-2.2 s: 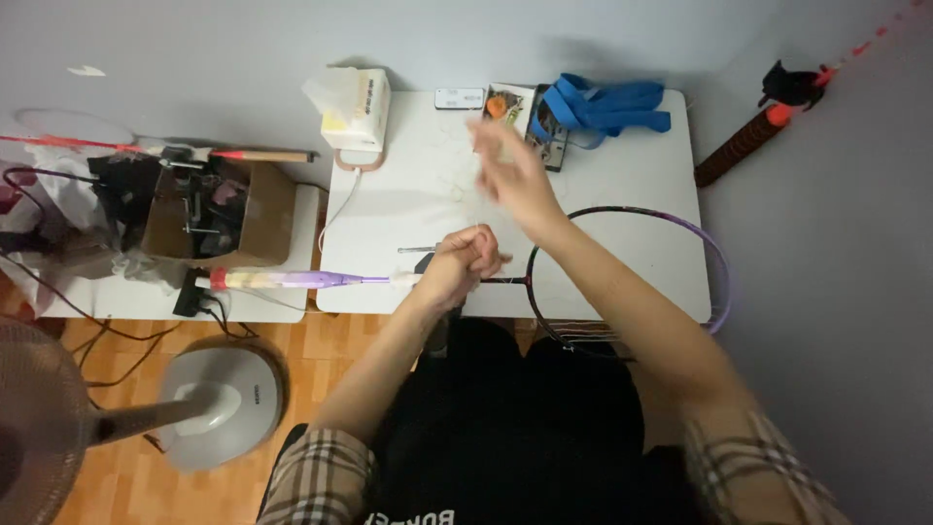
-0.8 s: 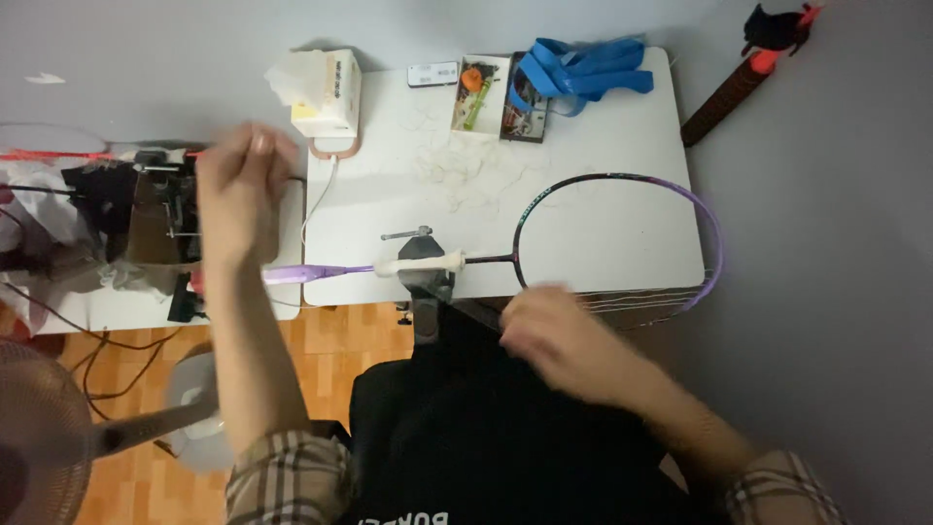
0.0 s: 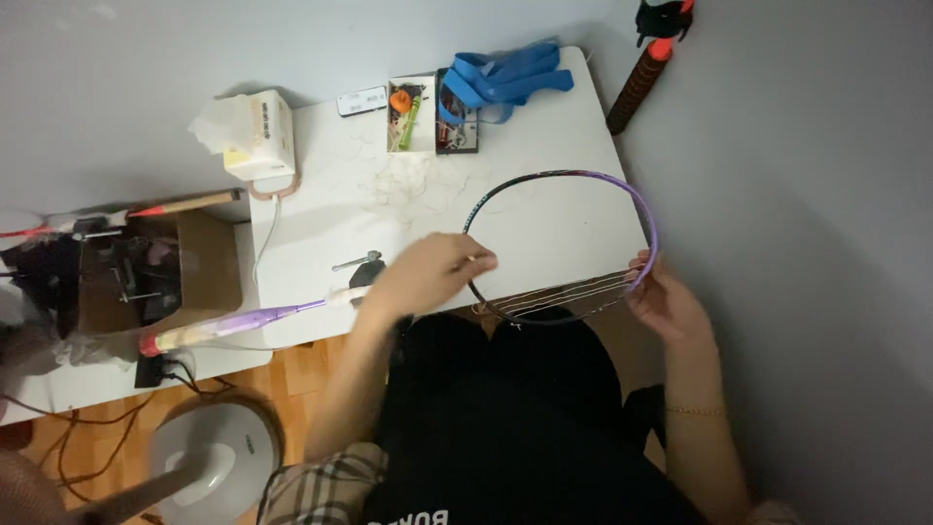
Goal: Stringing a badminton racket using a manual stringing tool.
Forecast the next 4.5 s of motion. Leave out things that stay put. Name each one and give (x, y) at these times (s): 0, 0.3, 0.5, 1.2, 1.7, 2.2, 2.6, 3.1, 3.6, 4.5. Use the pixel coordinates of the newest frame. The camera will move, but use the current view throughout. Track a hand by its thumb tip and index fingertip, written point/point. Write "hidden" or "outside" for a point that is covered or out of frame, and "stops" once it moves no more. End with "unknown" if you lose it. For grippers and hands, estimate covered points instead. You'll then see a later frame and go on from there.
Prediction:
white racket string: (561, 295) (579, 293) (562, 299) (522, 301) (554, 302) (567, 293) (554, 299) (531, 301) (564, 295) (568, 301)
left hand: (494, 262)/(485, 264) (541, 294)/(529, 269) (512, 300)/(492, 258) (642, 294)/(642, 315) (397, 297)/(405, 306) (511, 341)/(521, 352) (357, 252)/(366, 276) (357, 254)/(398, 259) (406, 210)/(448, 240) (459, 87)/(458, 111)
right hand: (656, 257)/(642, 258) (656, 257)/(647, 258) (676, 258)/(660, 269) (582, 396)/(560, 385) (660, 277)/(642, 264) (447, 417)/(434, 426) (646, 253)/(627, 242) (607, 259)/(589, 261) (662, 263)/(643, 288) (667, 214)/(667, 203)

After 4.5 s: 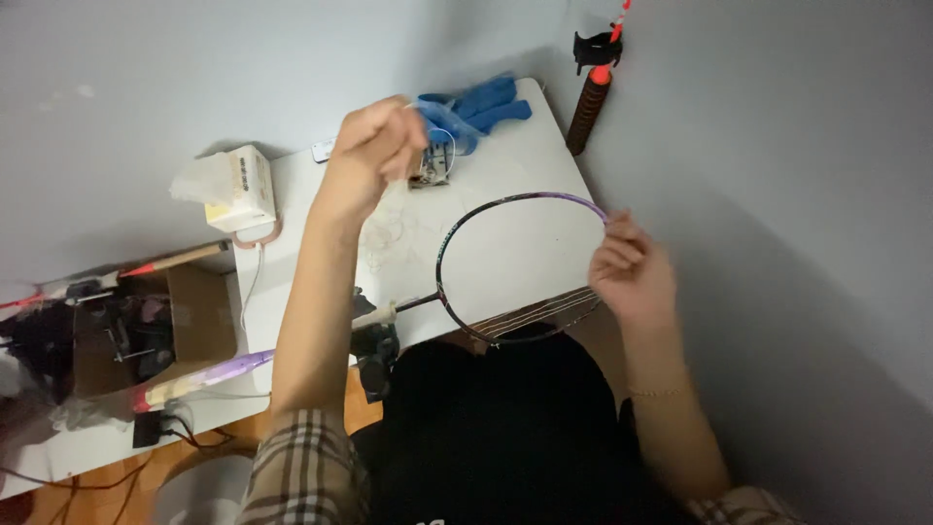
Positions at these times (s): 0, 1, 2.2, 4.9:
left hand: (411, 124)/(411, 146) (500, 155)/(475, 149) (527, 16)/(525, 9) (470, 27)/(508, 21)
right hand: (625, 223)/(622, 213) (655, 104)/(667, 126) (668, 163)/(670, 178) (629, 218)/(627, 220)

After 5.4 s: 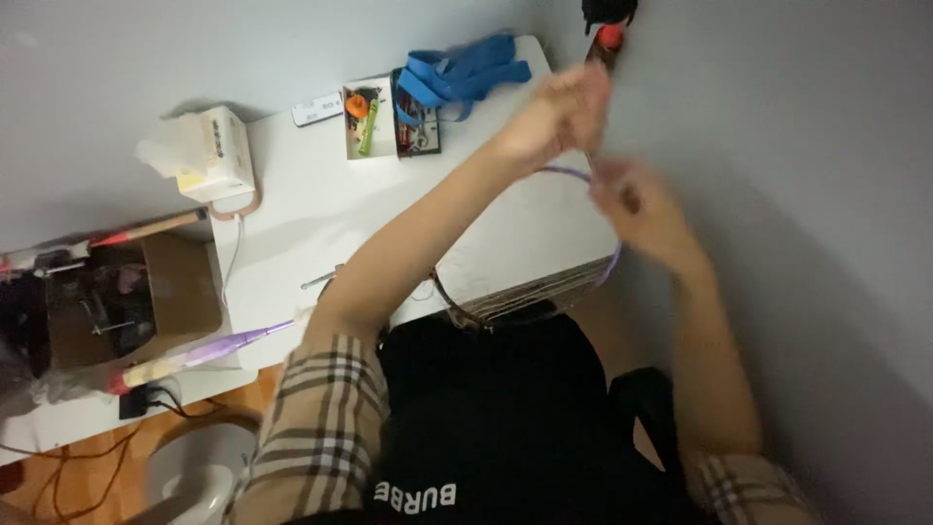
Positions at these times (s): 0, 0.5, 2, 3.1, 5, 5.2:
left hand: (596, 83)/(603, 96) (546, 93)/(563, 96) (290, 180)/(249, 199) (609, 186)/(629, 146) unknown
right hand: (598, 186)/(598, 171) (623, 199)/(619, 186) (687, 156)/(680, 173) (761, 35)/(721, 86) (590, 192)/(590, 216) (669, 122)/(669, 167)

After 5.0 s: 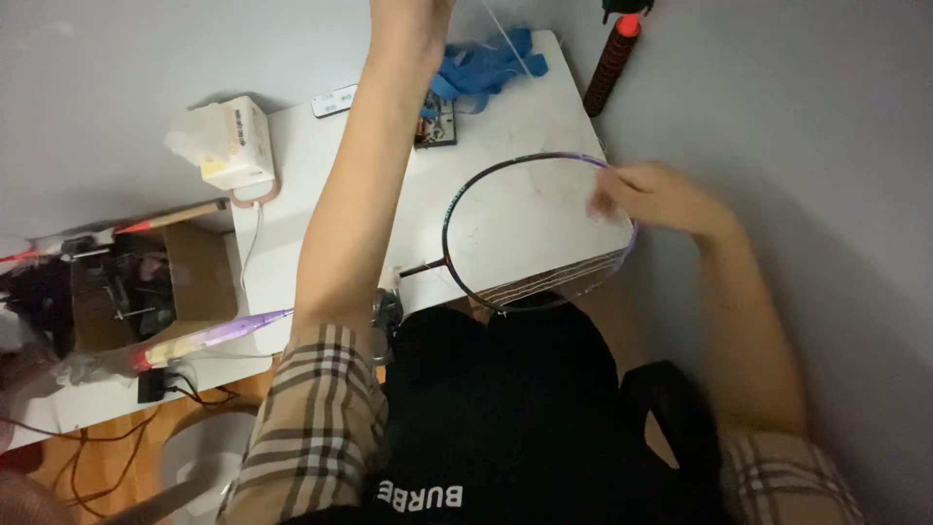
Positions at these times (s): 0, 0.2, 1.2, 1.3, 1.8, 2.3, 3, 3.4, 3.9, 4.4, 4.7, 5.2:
white racket string: (554, 280) (556, 275) (559, 276) (559, 278) (552, 283) (552, 278) (543, 285) (549, 283) (560, 282) (523, 293) (505, 300) (516, 291)
right hand: (601, 181)/(600, 205) (683, 111)/(681, 157) (705, 126)/(697, 155) (719, 77)/(702, 118) (703, 112)/(683, 146) (655, 196)/(639, 196) (621, 207)/(629, 218) (643, 217)/(651, 215) (732, 187)/(723, 197) (512, 255)/(512, 241) (492, 287)/(498, 284) (516, 270)/(522, 267)

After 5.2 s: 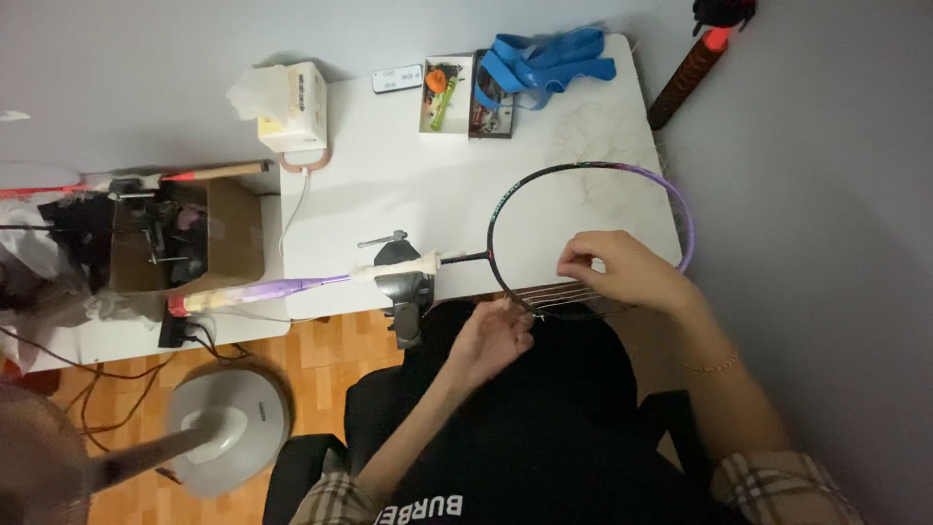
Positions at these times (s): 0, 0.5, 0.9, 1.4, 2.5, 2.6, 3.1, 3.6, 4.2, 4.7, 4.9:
white racket string: (554, 296) (520, 302) (549, 294) (480, 310) (534, 306) (532, 306) (547, 293) (536, 298) (528, 296) (546, 296) (540, 302)
left hand: (505, 300)/(516, 303) (501, 322)/(512, 320) (492, 295)/(500, 304) (392, 325)/(405, 299) (297, 115)/(284, 88) (359, 151)/(349, 127) (357, 173)/(383, 170) (397, 178)/(413, 148) (100, 96)/(127, 102) (320, 172)/(328, 196) (101, 46)/(153, 80)
right hand: (558, 275)/(564, 272) (514, 288)/(516, 286) (551, 277)/(548, 270) (492, 289)/(495, 280) (447, 193)/(452, 212) (440, 147)/(442, 163) (446, 188)/(424, 161) (442, 128)/(454, 145) (456, 247)/(466, 250) (433, 214)/(421, 196) (454, 276)/(453, 275)

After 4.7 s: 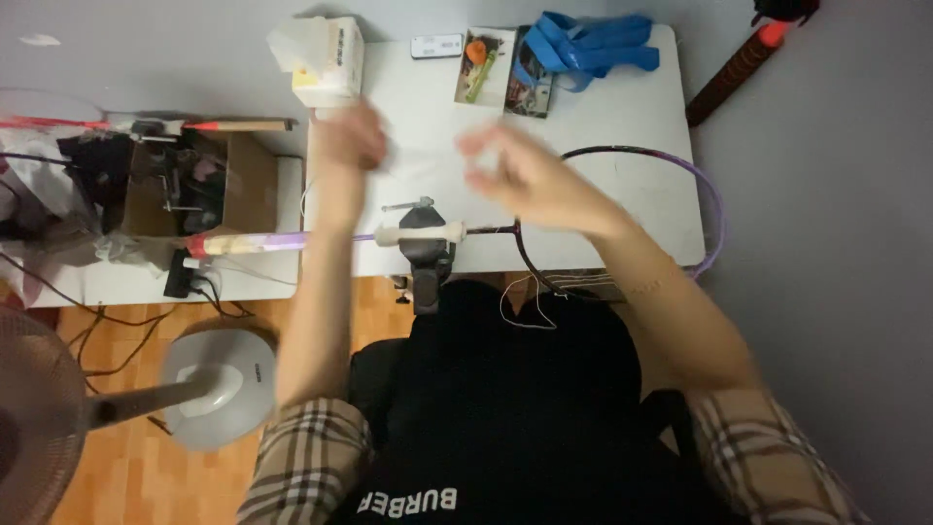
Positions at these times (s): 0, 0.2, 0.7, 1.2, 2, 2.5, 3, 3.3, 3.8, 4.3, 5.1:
white racket string: (571, 283) (566, 288) (577, 286) (562, 289) (580, 284) (617, 279) (590, 285) (596, 289) (599, 283) (599, 283) (679, 276)
left hand: (359, 133)/(363, 158) outside/(206, 17) (349, 109)/(371, 123) (495, 226)/(502, 212) (476, 216)/(485, 203) (433, 145)/(489, 119) (487, 262)/(499, 277) (498, 259)/(513, 270) (495, 264)/(494, 285) (492, 266)/(492, 284) (711, 295)/(724, 244)
right hand: (471, 185)/(459, 167) (481, 253)/(480, 252) (484, 147)/(476, 130) (575, 6)/(578, 13) (537, 106)/(518, 112) (474, 222)/(479, 227) (680, 238)/(678, 221) (719, 268)/(688, 269) (744, 285)/(730, 299) (762, 285)/(750, 300) (826, 294)/(782, 293)

